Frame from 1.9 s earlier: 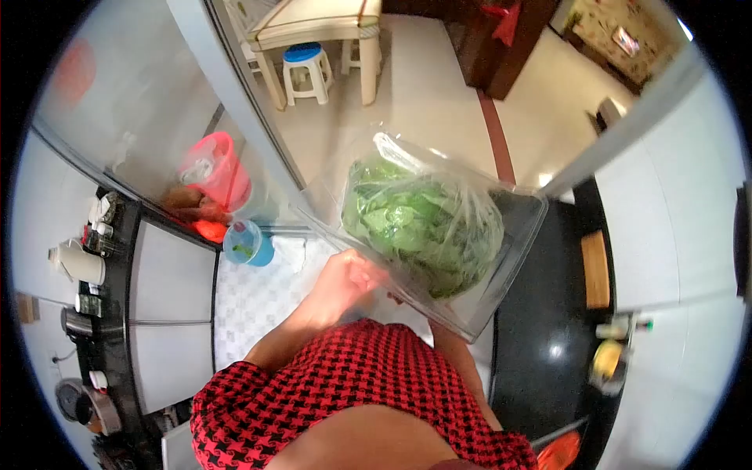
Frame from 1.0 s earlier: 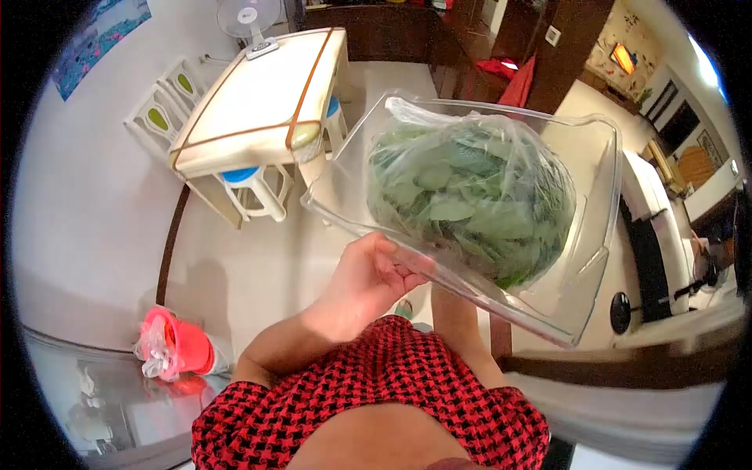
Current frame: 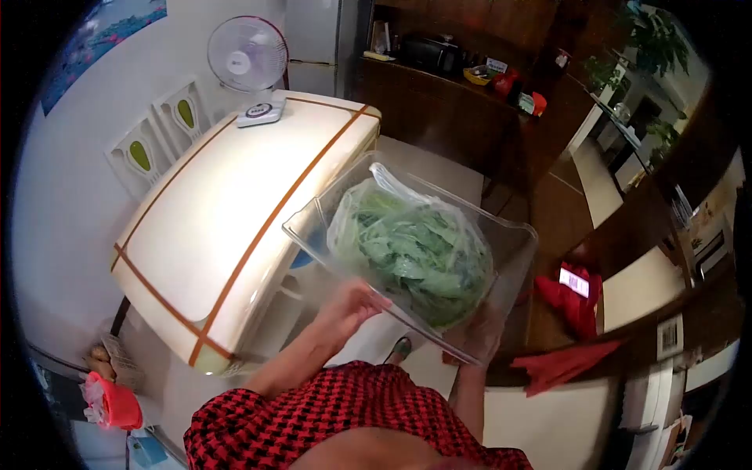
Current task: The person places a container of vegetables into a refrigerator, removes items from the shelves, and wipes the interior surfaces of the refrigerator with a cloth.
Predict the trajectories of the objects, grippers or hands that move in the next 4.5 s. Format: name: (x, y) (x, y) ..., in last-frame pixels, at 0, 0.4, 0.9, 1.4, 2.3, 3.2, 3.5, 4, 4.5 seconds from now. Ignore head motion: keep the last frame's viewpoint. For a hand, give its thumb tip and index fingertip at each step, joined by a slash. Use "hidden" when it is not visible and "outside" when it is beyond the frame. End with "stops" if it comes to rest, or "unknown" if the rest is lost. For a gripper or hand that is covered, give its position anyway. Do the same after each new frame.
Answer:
clear plastic drawer of bagged greens: (414, 256) (418, 164) (422, 98) (403, 75) (316, 67) (267, 60) (264, 55) (261, 51) (258, 51)
left hand: (366, 291)/(368, 293) (402, 187)/(401, 183) (415, 97)/(402, 94) (400, 67)/(395, 72) (316, 60)/(314, 60) (266, 61)/(265, 62) (261, 57)/(261, 57) (250, 52)/(250, 52) (247, 51)/(249, 53)

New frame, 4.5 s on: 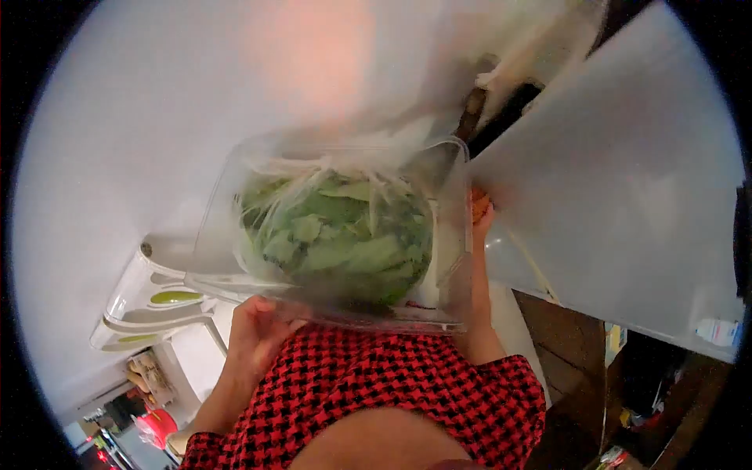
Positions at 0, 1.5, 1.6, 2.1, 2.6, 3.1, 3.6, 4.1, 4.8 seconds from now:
clear plastic drawer of bagged greens: (338, 237) (370, 252) (404, 229) (476, 186) (452, 159) (457, 155) (452, 157) (439, 167) (435, 179)
orange cloth: (478, 204) hidden hidden hidden (476, 277) (571, 216) (582, 199) (583, 189) (575, 143)
refrigerator door: (617, 194) hidden hidden hidden (590, 399) stops
left hand: (270, 305)/(281, 303) (291, 252)/(284, 251) (317, 228)/(314, 227) (421, 184)/(418, 185) (402, 159)/(402, 159) (408, 157)/(409, 153) (395, 160)/(395, 154) (401, 171)/(398, 167) (404, 192)/(400, 186)

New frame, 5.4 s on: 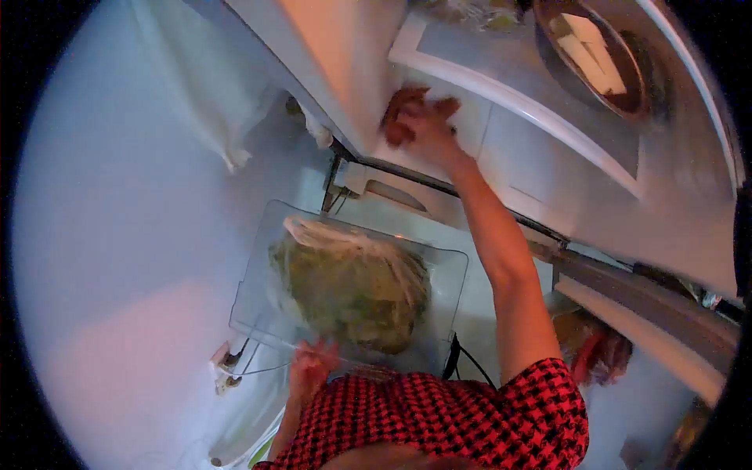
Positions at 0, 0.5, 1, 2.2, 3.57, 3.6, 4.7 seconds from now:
clear plastic drawer of bagged greens: (349, 294) (339, 284) (330, 287) (338, 292) (346, 295) stops
orange cloth: (412, 115) (449, 62) (408, 95) (523, 88) (410, 149) (425, 155) (491, 150)
left hand: (318, 362)/(312, 353) (311, 356)/(306, 348) (301, 355)/(294, 350) (294, 353)/(287, 347) (307, 357)/(301, 351) (306, 358)/(300, 351) (306, 364)/(302, 360)
right hand: (405, 135)/(401, 113) (419, 66)/(423, 54) (403, 89)/(414, 69) (524, 125)/(522, 109) (410, 189)/(408, 167) (427, 191)/(428, 169) (491, 155)/(498, 140)

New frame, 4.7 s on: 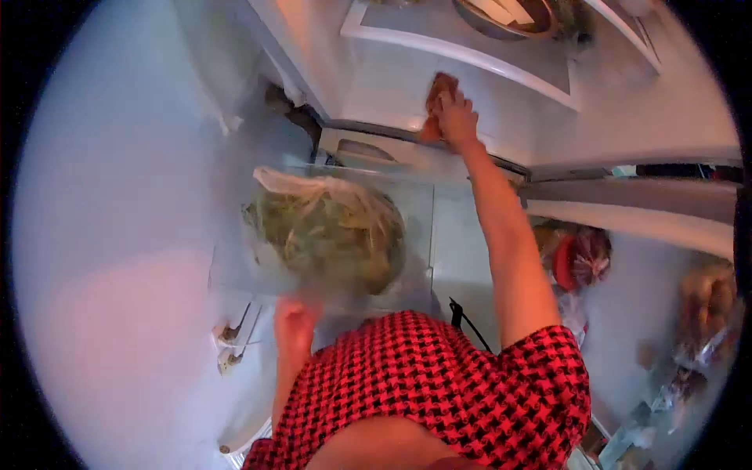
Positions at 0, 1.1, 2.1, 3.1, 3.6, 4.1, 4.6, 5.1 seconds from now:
clear plastic drawer of bagged greens: (324, 237) (322, 255) (298, 258) (325, 263) (373, 257) (396, 226) (372, 200) (388, 122)
orange cloth: (439, 103) (472, 148) (313, 151) (483, 213) (482, 268) (477, 294) (460, 296) (454, 277)
left hand: (295, 305)/(291, 303) (298, 314)/(294, 313) (298, 312)/(297, 310) (312, 310)/(308, 310) (324, 311)/(318, 305) (338, 271)/(330, 266) (347, 199)/(350, 197) (381, 121)/(380, 121)
right hand: (440, 107)/(444, 94) (474, 152)/(478, 144) (335, 131)/(337, 129) (476, 207)/(477, 201) (480, 277)/(483, 260) (470, 285)/(473, 279) (459, 285)/(459, 277) (452, 271)/(456, 255)

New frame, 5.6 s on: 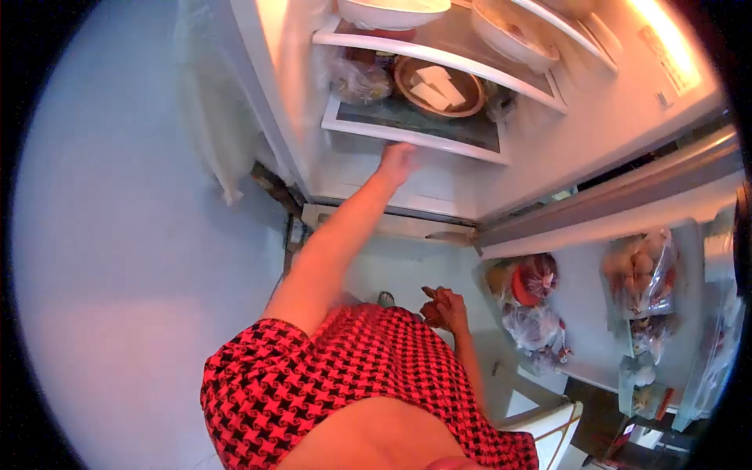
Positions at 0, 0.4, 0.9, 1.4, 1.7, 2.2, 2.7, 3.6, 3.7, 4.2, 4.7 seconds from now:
orange cloth: (435, 309) (439, 271) (432, 252) (434, 288) (449, 220) (451, 181) stops
small plastic bag with yellowish food: (360, 81) (360, 81) (360, 81) (370, 85) (354, 98) (359, 97) (364, 98) (385, 197) (385, 211) (401, 236) (410, 224)
left hand: (411, 147)/(409, 143) (414, 168)/(413, 162) (373, 114)/(380, 101) (358, 87)/(353, 84) (362, 67)/(357, 70) (385, 69)/(378, 67) (357, 108)/(345, 80) (407, 197)/(411, 168) (400, 217)/(408, 191) (402, 257)/(406, 240) (398, 243)/(402, 237)
right hand: (438, 306)/(443, 290) (454, 268)/(450, 259) (443, 252)/(435, 243) (447, 283)/(448, 271) (465, 220)/(469, 208) (378, 132)/(415, 99) (383, 93)/(379, 81) (389, 199)/(389, 175) (396, 214)/(395, 194) (411, 192)/(410, 185) (427, 203)/(422, 203)

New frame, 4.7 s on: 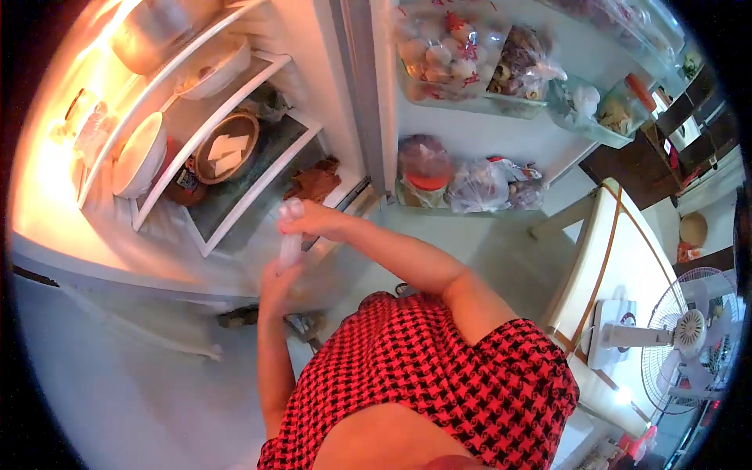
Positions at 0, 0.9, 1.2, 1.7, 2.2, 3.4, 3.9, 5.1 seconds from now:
orange cloth: (313, 182) (313, 182) (313, 182) (313, 182) (312, 185) (455, 260) (495, 270) (474, 261)
small plastic bag with yellowish food: (289, 249) (281, 277) (224, 238) (198, 210) (216, 208) (208, 210) stops
plastic bag of dried fruit slices: (522, 65) (522, 65) (522, 65) (522, 65) (522, 65) (522, 65) (551, 62) (462, 109)
left hand: (300, 268)/(301, 260) (271, 279)/(266, 274) (214, 243)/(213, 237) (185, 213)/(181, 203) (219, 214)/(209, 200) (514, 110)/(522, 72) (534, 62)/(549, 54) (466, 75)/(455, 50)
right hand: (279, 227)/(281, 229) (290, 251)/(288, 245) (257, 240)/(251, 236) (288, 233)/(279, 221) (304, 211)/(308, 188) (479, 248)/(457, 236) (514, 256)/(495, 246) (493, 245)/(475, 240)

